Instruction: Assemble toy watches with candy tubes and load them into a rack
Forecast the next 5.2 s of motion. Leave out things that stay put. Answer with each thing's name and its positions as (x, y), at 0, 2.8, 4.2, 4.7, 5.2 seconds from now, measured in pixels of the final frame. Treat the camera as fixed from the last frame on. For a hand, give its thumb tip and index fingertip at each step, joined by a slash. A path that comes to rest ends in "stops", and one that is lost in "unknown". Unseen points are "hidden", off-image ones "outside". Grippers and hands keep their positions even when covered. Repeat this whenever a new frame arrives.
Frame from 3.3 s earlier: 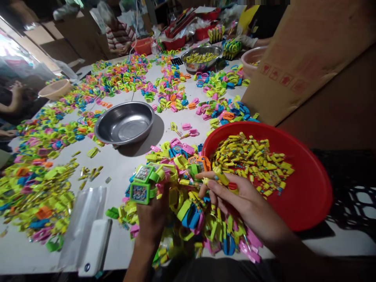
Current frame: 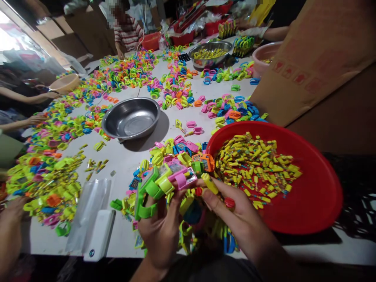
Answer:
green toy watch: (143, 205) (142, 197) hidden (158, 224) (158, 210)
green toy watch: (153, 185) (154, 177) (176, 184) (177, 182) (173, 174)
handful of yellow candy tubes: (211, 186) (222, 186) (202, 204) (205, 199) hidden
left hand: (181, 188)/(173, 179) (167, 191)/(172, 182) unknown
right hand: (203, 187)/(193, 181) (203, 171)/(198, 166) (201, 190)/(186, 190) (203, 183)/(192, 185) (224, 170)/(215, 170)

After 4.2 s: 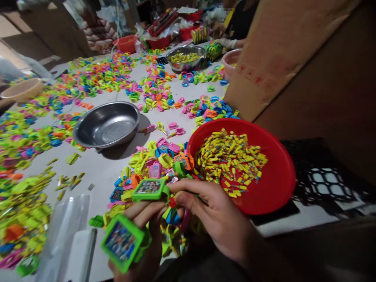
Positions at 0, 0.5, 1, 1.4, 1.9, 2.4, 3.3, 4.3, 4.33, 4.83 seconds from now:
green toy watch: hidden (137, 233) (137, 219) (119, 202) (151, 193) (157, 201) (160, 197) hidden hidden hidden
green toy watch: (149, 188) (155, 186) (153, 178) hidden hidden hidden hidden hidden hidden hidden
handful of yellow candy tubes: (175, 204) (181, 198) hidden hidden hidden hidden hidden hidden hidden hidden
handful of yellow candy tubes: hidden hidden hidden hidden (198, 190) (197, 210) (191, 199) (234, 166) (234, 167) (246, 167)
pink toy watch: (173, 125) (173, 125) (173, 125) (173, 125) (173, 125) (173, 125) (173, 125) (173, 125) (173, 125) (174, 117)
right hand: (173, 190)/(161, 192) (178, 183)/(169, 187) (201, 167)/(194, 168) (217, 173)/(219, 171) (189, 191)/(188, 197) (176, 210)/(169, 198) (178, 197)/(172, 200) (234, 166)/(231, 175) (233, 165)/(231, 177) (249, 165)/(235, 168)

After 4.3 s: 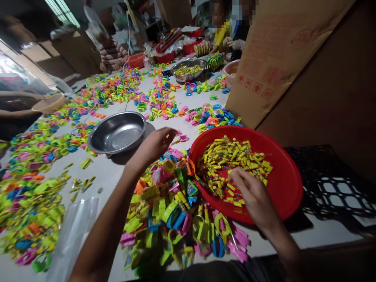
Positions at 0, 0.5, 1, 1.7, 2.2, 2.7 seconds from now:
handful of yellow candy tubes: (231, 173) (240, 173) (197, 186) (189, 196) hidden hidden
pink toy watch: (177, 133) (178, 125) (179, 174) (184, 181) (162, 172) hidden
left hand: (176, 139)/(179, 139) (188, 123)/(185, 125) (170, 199)/(177, 188) (169, 208)/(173, 197) (155, 190)/(158, 181) (143, 256)/(122, 242)
right hand: (230, 172)/(229, 183) (242, 171)/(231, 174) (196, 184)/(186, 175) (185, 192)/(178, 182) (198, 183)/(192, 174) (231, 254)/(235, 226)

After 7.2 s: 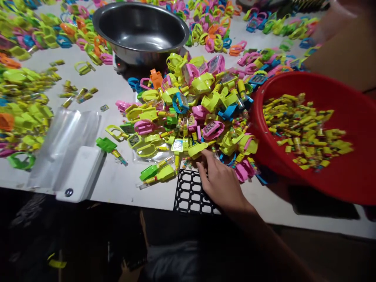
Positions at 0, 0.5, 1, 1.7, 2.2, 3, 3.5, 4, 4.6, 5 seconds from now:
black plastic grid rack: (197, 193) (197, 193) (197, 193) (205, 191) (207, 190) (211, 186) (203, 194) (209, 199) (209, 194) (216, 195)
yellow toy watch with candy tube: (163, 174) (163, 174) (149, 174) (177, 251) (172, 243) (182, 203) (178, 203) (171, 221) (174, 208) (179, 210)
yellow toy watch with candy tube: (199, 149) (203, 145) (201, 170) (196, 215) (193, 205) (190, 194) (186, 195) (176, 207) (177, 198) (183, 199)
pink toy watch with candy tube: hidden hidden hidden hidden hidden hidden hidden (225, 173) (245, 189) (207, 218)
right hand: (201, 163)/(198, 154) (211, 158)/(208, 139) unknown

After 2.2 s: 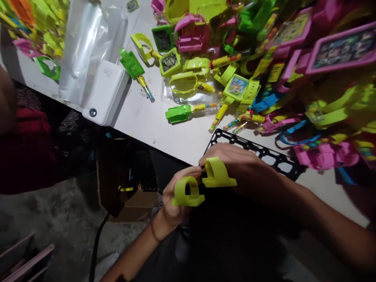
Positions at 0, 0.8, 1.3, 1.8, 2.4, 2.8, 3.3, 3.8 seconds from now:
black plastic grid rack: (253, 158) (258, 156) (241, 161) (245, 168) (247, 164) (262, 168) (261, 166) (258, 165)
yellow toy watch with candy tube: (187, 193) (209, 161) (204, 160) (190, 173) (196, 164) (202, 167) (200, 170) (196, 170)
yellow toy watch with candy tube: (231, 169) (226, 155) (221, 154) (200, 163) (205, 154) (215, 158) (212, 159) (206, 161)
pink toy watch with candy tube: hidden hidden hidden (325, 140) (342, 176) (239, 187) (222, 184) (218, 182)
left hand: (192, 188)/(198, 176) (200, 164)/(209, 156) (197, 163)/(209, 158) (187, 170)/(198, 165) (196, 167)/(200, 161) (198, 168)/(205, 167) (192, 170)/(206, 169) (194, 184)/(200, 158)

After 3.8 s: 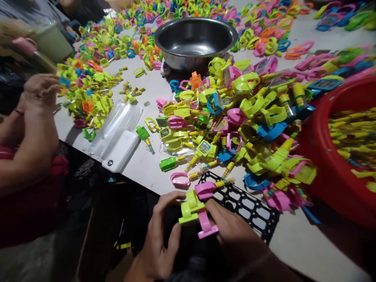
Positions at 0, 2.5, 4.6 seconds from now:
black plastic grid rack: (238, 207) (203, 187) (221, 197)
yellow toy watch with candy tube: (188, 213) (191, 217) (182, 186)
yellow toy watch with candy tube: (194, 202) (201, 206) (192, 178)
pink toy watch with candy tube: (206, 225) (206, 231) (193, 199)
pink toy watch with candy tube: (205, 190) (209, 194) (203, 171)
pink toy watch with candy tube: (180, 179) (180, 179) (207, 191)
right hand: (208, 218)/(197, 211) (207, 192)/(202, 195) (216, 201)/(203, 201)

